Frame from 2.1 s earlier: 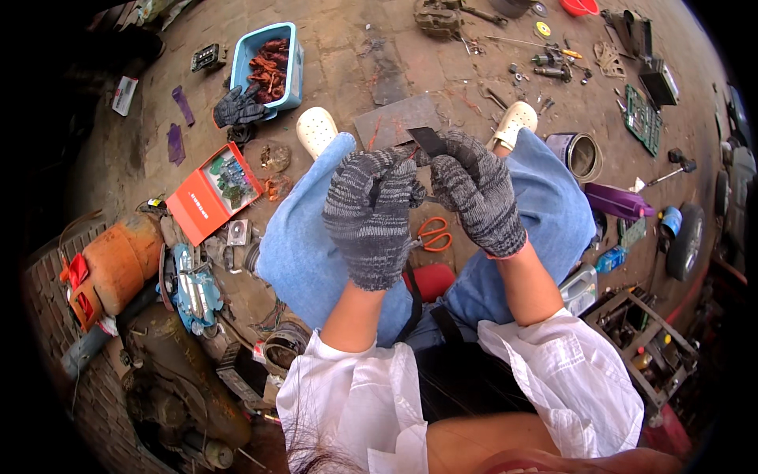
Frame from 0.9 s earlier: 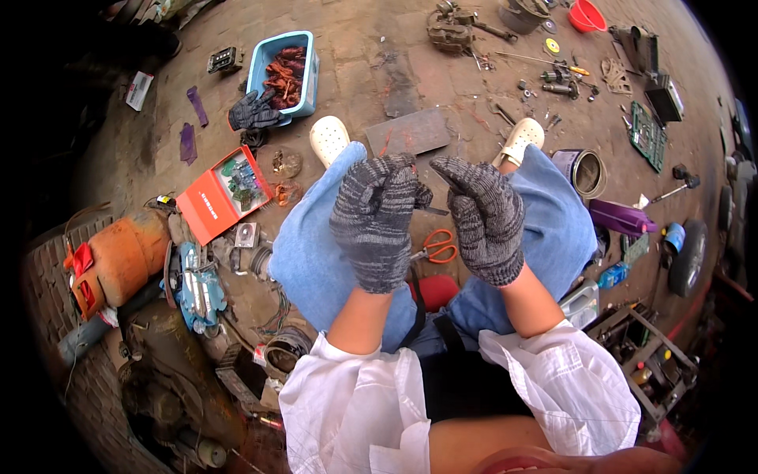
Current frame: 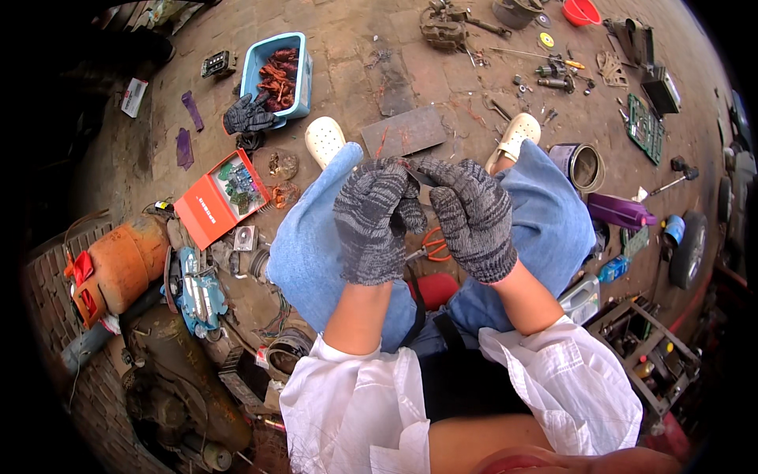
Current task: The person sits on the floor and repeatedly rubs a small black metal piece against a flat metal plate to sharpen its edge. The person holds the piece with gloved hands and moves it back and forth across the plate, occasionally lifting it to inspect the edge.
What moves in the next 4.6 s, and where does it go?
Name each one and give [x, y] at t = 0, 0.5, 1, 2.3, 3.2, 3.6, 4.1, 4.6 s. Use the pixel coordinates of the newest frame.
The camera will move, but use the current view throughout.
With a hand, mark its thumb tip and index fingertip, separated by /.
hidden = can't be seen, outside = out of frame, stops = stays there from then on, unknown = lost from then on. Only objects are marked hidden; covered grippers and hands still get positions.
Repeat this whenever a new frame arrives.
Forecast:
black metal blade: [420, 177] [423, 168] [434, 152] [457, 195] [462, 197] [488, 208] [520, 200] [557, 191]
left hand: [392, 176]/[399, 173] [398, 173]/[401, 173] [410, 173]/[408, 171] [445, 226]/[448, 227] [445, 283]/[441, 280] [463, 254]/[461, 234] [490, 204]/[485, 181] [493, 134]/[488, 131]
right hand: [438, 193]/[426, 165] [439, 184]/[432, 166] [446, 175]/[439, 163] [457, 209]/[457, 205] [465, 214]/[479, 208] [495, 217]/[501, 206] [557, 185]/[556, 166] [561, 200]/[561, 172]

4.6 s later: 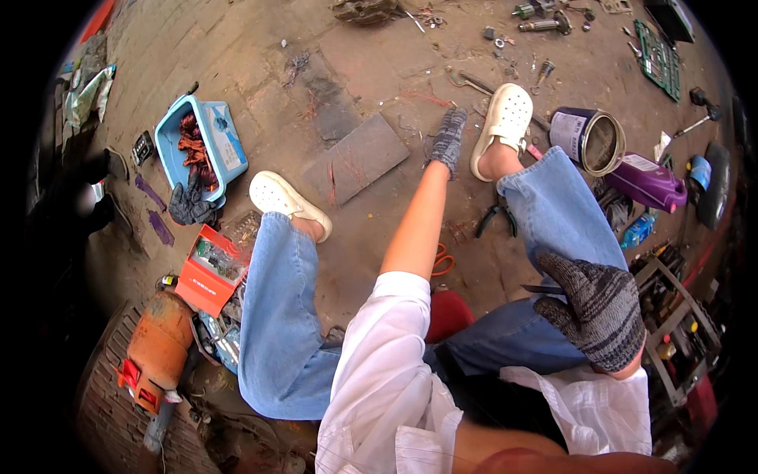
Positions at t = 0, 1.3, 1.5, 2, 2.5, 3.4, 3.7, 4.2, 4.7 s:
black metal blade: [542, 289] [515, 277] [516, 279] [511, 271] [506, 283] [480, 239] [405, 473] [367, 428] [378, 394]
thin wire with dark insulation: hidden hidden hidden hidden hidden hidden hidden [359, 417] [361, 399]
left hand: [464, 122]/[459, 112] [308, 83]/[287, 91] [317, 98]/[299, 98] [308, 95]/[289, 97] [314, 101]/[309, 100] [257, 65]/[261, 69] [344, 435]/[338, 405] [322, 417]/[368, 391] [345, 402]/[357, 385]
right hand: [547, 301]/[552, 255] [521, 293]/[523, 244] [524, 295]/[525, 247] [520, 284]/[521, 242] [516, 299]/[517, 254] [471, 280]/[475, 224] [366, 468]/[325, 408] [331, 434]/[320, 381] [327, 405]/[331, 357]

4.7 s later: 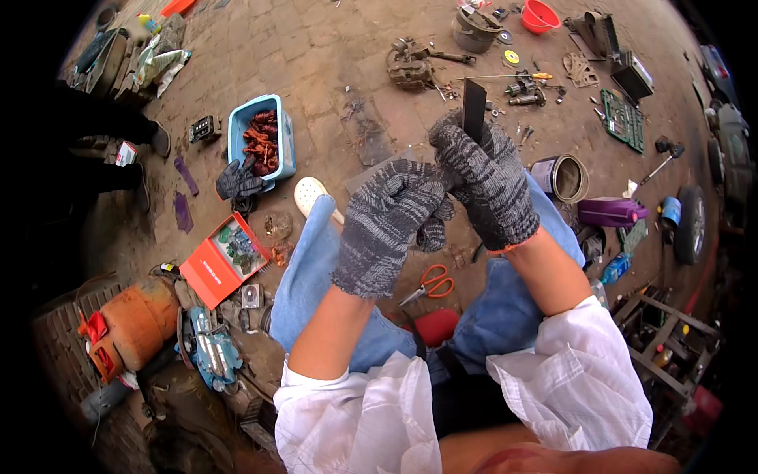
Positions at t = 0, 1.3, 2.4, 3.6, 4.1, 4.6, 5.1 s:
black metal blade: [474, 109] [490, 90] [403, 143] [410, 161] [411, 180] [425, 182] [423, 179]
thin wire with dark insulation: [443, 184] hidden [404, 165] [404, 178] [405, 198] [414, 198] [414, 194]
left hand: [431, 190]/[437, 184] [429, 189]/[439, 179] [392, 186]/[393, 170] [397, 197]/[385, 182] [399, 213]/[379, 202] [405, 215]/[383, 203] [406, 214]/[384, 202]
right hand: [444, 137]/[439, 138] [459, 113]/[454, 115] [426, 159]/[417, 158] [415, 197]/[407, 164] [409, 209]/[404, 181] [417, 200]/[410, 176] [412, 200]/[402, 181]

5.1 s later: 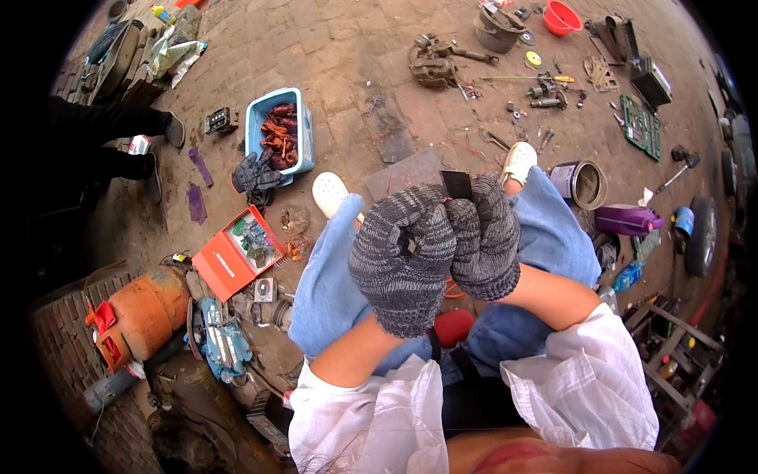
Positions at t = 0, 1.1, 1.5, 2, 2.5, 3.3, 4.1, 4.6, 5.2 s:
black metal blade: [457, 185] [436, 180] [461, 184] [454, 169] [464, 178] [441, 180] [503, 137] [519, 129] [508, 139]
thin wire with dark insulation: [448, 200] hidden hidden hidden hidden hidden [450, 186] [459, 172] [454, 186]
left hand: [439, 221]/[417, 207] [431, 212]/[416, 202] [429, 204]/[426, 191] [433, 208]/[428, 196] [436, 212]/[431, 198] [422, 208]/[419, 197] [431, 214]/[422, 199] [434, 203]/[427, 179] [437, 202]/[430, 193]
right hand: [446, 206]/[436, 185] [430, 207]/[431, 177] [449, 200]/[438, 180] [451, 194]/[443, 164] [452, 201]/[443, 170] [442, 207]/[430, 178] [464, 168]/[463, 150] [477, 163]/[478, 154] [466, 165]/[471, 157]

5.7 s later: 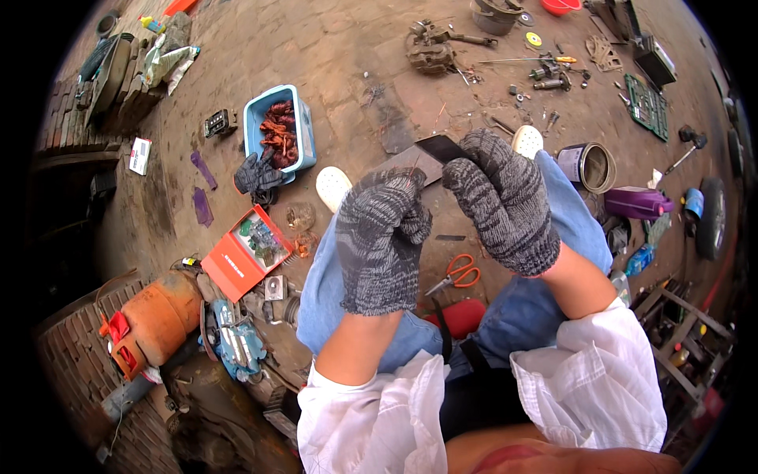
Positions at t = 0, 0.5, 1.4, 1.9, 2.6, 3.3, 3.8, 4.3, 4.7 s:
black metal blade: [442, 149] [420, 160] [422, 153] [422, 152] [485, 119] [468, 251] [435, 168] [424, 172] [423, 189]
thin wire with dark insulation: [416, 165] [425, 179] [426, 170] [425, 169] [439, 175] [420, 154] [397, 169] hidden hidden
left hand: [399, 185]/[400, 191] [403, 194]/[407, 177] [406, 195]/[407, 179] [409, 198]/[409, 182] [409, 191]/[417, 186] [424, 206]/[432, 180] [407, 199]/[403, 182] [413, 205]/[401, 188] [412, 207]/[401, 187]
right hand: [457, 169]/[449, 147] [445, 179]/[440, 169] [438, 184]/[435, 172] [444, 177]/[437, 173] [454, 160]/[449, 147] [455, 239]/[434, 207] [455, 183]/[443, 170] [443, 189]/[443, 160] [441, 205]/[445, 173]

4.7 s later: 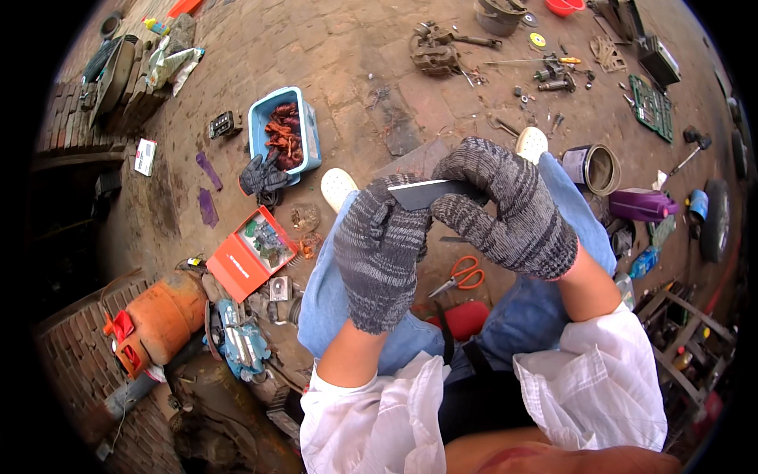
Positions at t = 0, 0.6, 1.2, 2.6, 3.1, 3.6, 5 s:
black metal blade: [426, 193] [412, 192] [441, 193] [413, 203] [411, 209] [412, 197] [460, 230]
left hand: [416, 211]/[405, 190] [412, 214]/[401, 187] [421, 208]/[420, 192] [423, 212]/[423, 169] [447, 227]/[439, 187] [417, 211]/[410, 184] [441, 225]/[419, 192]
right hand: [444, 209]/[448, 178] [430, 215]/[437, 176] [458, 211]/[462, 174] [430, 211]/[415, 183] [426, 227]/[410, 182] [432, 216]/[427, 195] [453, 219]/[445, 176]

